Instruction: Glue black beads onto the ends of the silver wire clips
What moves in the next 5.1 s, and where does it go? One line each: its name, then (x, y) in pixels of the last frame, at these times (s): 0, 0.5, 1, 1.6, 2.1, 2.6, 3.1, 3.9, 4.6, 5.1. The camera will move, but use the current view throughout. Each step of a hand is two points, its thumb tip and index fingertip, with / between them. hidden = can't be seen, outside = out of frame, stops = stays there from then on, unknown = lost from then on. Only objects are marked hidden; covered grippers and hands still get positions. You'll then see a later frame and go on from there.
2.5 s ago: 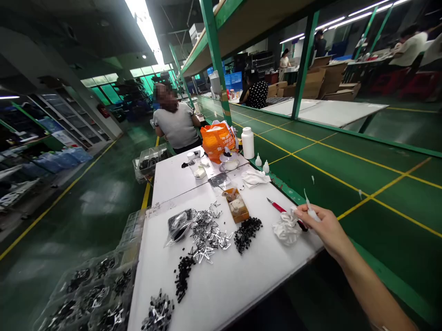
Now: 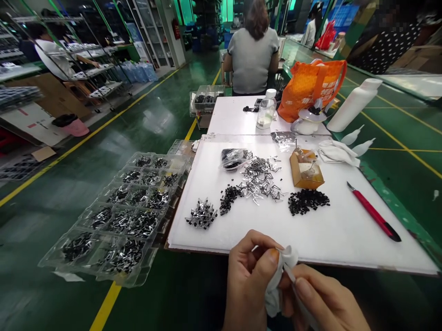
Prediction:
small white glue squeeze bottle: hidden hidden hidden (310, 274) outside (290, 199) (282, 197) (322, 216) (291, 210) (337, 239)
white wiping cloth: (278, 279) (262, 261) (284, 279) (268, 261) (405, 203) (369, 188) stops
small bunch of silver wire clips: hidden hidden hidden hidden hidden hidden hidden hidden (251, 196) (255, 233)
left hand: (280, 245)/(280, 256) (256, 229)/(252, 233) (285, 250)/(283, 254) (260, 238)/(259, 246) (227, 221)/(230, 232) (250, 207)/(257, 199) (254, 205)/(257, 203) (254, 205)/(261, 198) (245, 202)/(251, 197) (252, 234)/(245, 219)

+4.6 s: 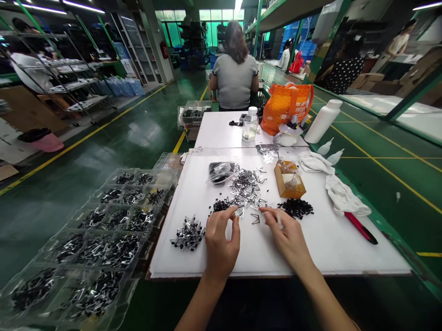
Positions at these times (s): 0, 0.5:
small white glue squeeze bottle: (279, 223) (323, 250)
small bunch of silver wire clips: (239, 211) (245, 252)
left hand: (234, 218)/(240, 212) (242, 254)/(234, 238)
right hand: (267, 212)/(260, 210) (311, 242)/(312, 222)

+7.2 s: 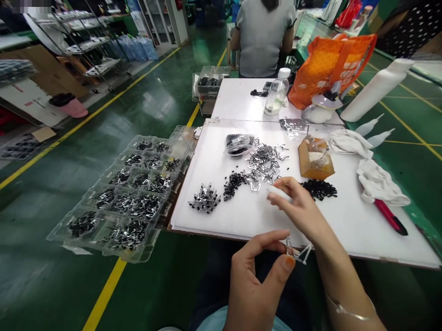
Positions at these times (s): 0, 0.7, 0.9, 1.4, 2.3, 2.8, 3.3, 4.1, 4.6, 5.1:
small white glue squeeze bottle: (280, 193) (234, 196) (238, 195) (248, 192) (341, 243) (344, 254) (343, 259) (345, 264) (343, 272) (342, 272)
small bunch of silver wire clips: (298, 252) (268, 248) (262, 245) (259, 243) (274, 235) (282, 237) (291, 243) (303, 246) (308, 251) (310, 253)
black bead: hidden hidden hidden (235, 187) (322, 231) hidden hidden (322, 248) (313, 256) (310, 257)
left hand: (295, 252)/(289, 236) (263, 247)/(262, 229) (262, 243)/(259, 227) (257, 237)/(255, 221) (269, 236)/(275, 233) (280, 241)/(283, 238) (289, 244)/(290, 243) (300, 251)/(300, 250) (306, 256)/(307, 255) (311, 258)/(312, 258)
right hand: (269, 193)/(273, 190) (228, 199)/(228, 203) (227, 197)/(228, 201) (238, 192)/(234, 194) (318, 232)/(323, 230) (316, 241)/(320, 234) (319, 245)/(322, 236) (317, 247)/(323, 249) (308, 255)/(316, 261) (307, 257)/(313, 265)

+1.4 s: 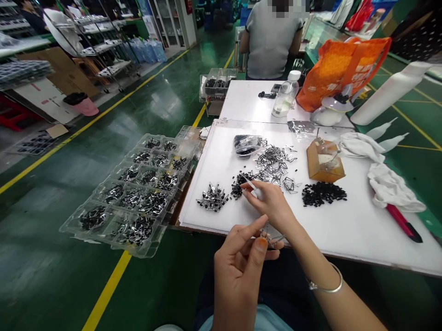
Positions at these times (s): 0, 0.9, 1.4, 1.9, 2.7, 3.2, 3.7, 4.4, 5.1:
small white glue squeeze bottle: (256, 191) (355, 243) (358, 254) (357, 260) (359, 264) (357, 273) (356, 272) (356, 271) (362, 227)
small bunch of silver wire clips: (271, 239) (285, 233) (294, 235) (303, 241) (315, 245) (320, 251) (322, 253) (321, 253) (304, 244)
black bead: (243, 186) (335, 231) hidden hidden (334, 248) (324, 256) (323, 256) (320, 258) hidden
left hand: (270, 233)/(267, 218) (280, 234)/(286, 231) (291, 239)/(295, 236) (300, 243)/(303, 242) (312, 249)/(312, 248) (318, 255)/(320, 253) (323, 257)/(326, 256) (325, 265)/(327, 258) (297, 247)/(302, 247)
right hand: (246, 191)/(243, 193) (332, 231)/(336, 230) (329, 241)/(333, 234) (331, 245)/(334, 237) (330, 247)/(336, 249) (320, 254)/(327, 261) (319, 256)/(325, 265) (316, 255)/(326, 260) (357, 201)/(349, 194)

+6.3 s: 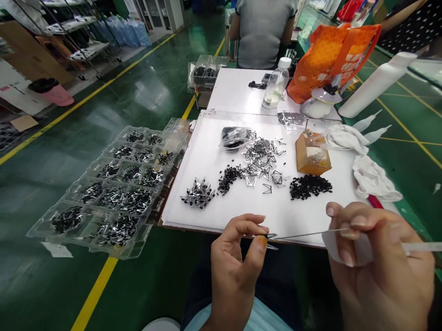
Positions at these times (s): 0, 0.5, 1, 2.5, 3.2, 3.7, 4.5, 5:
small white glue squeeze bottle: (352, 246) (432, 210) (352, 200) (335, 255) (310, 201) (330, 246) (333, 263) (329, 267)
small bunch of silver wire clips: (269, 240) (269, 239) (273, 242) (294, 256) (296, 262) (285, 242) (286, 239) (291, 246)
black bead: hidden hidden hidden (284, 257) (281, 249) (274, 237) (274, 235) hidden
black bead: hidden hidden hidden hidden hidden (313, 221) (314, 247) (298, 251)
thin metal needle: (307, 234) (309, 160) (310, 124) stops
left hand: (261, 234)/(266, 238) (259, 234)/(264, 237) (264, 237)/(268, 241) (285, 263)/(307, 251) (303, 263)/(299, 241) (294, 247)/(283, 226) (281, 241)/(281, 217) (278, 251)/(290, 227)
right hand: (372, 220)/(354, 230) (427, 182)/(394, 181) (316, 183)/(309, 178) (301, 246)/(303, 257) (297, 197)/(296, 199) (315, 216)/(308, 215) (308, 247)/(312, 245) (295, 248)/(301, 253)

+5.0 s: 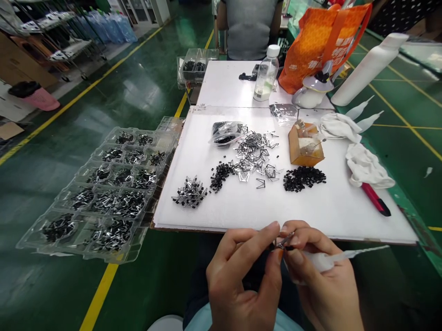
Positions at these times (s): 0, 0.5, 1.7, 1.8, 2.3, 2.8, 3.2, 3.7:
small white glue squeeze bottle: (320, 262) (320, 259) (339, 151) (342, 149) (359, 231) (360, 229) (414, 176) (338, 210)
small bunch of silver wire clips: (282, 243) (285, 243) (256, 224) (255, 225) (262, 229) (263, 229) (260, 228) (269, 243)
black bead: hidden hidden (246, 224) (245, 225) (251, 230) (253, 231) (250, 229) hidden
black bead: (289, 247) (287, 243) (265, 227) (264, 227) (271, 230) (272, 231) (271, 230) (276, 243)
thin metal needle: (298, 114) (298, 114) (298, 114) (298, 114) (308, 222) (311, 218) hidden hidden
left hand: (269, 248)/(277, 225) (271, 248)/(284, 227) (267, 224)/(247, 205) (265, 225)/(246, 206) (264, 231)/(253, 213) (266, 231)/(255, 213) (261, 230)/(254, 212) (258, 246)/(262, 227)
right hand: (286, 245)/(292, 249) (284, 244)/(291, 245) (311, 138)/(315, 139) (312, 137)/(315, 141) (393, 197)/(363, 213) (384, 192)/(361, 213) (413, 145)/(387, 155) (303, 191)/(295, 177)

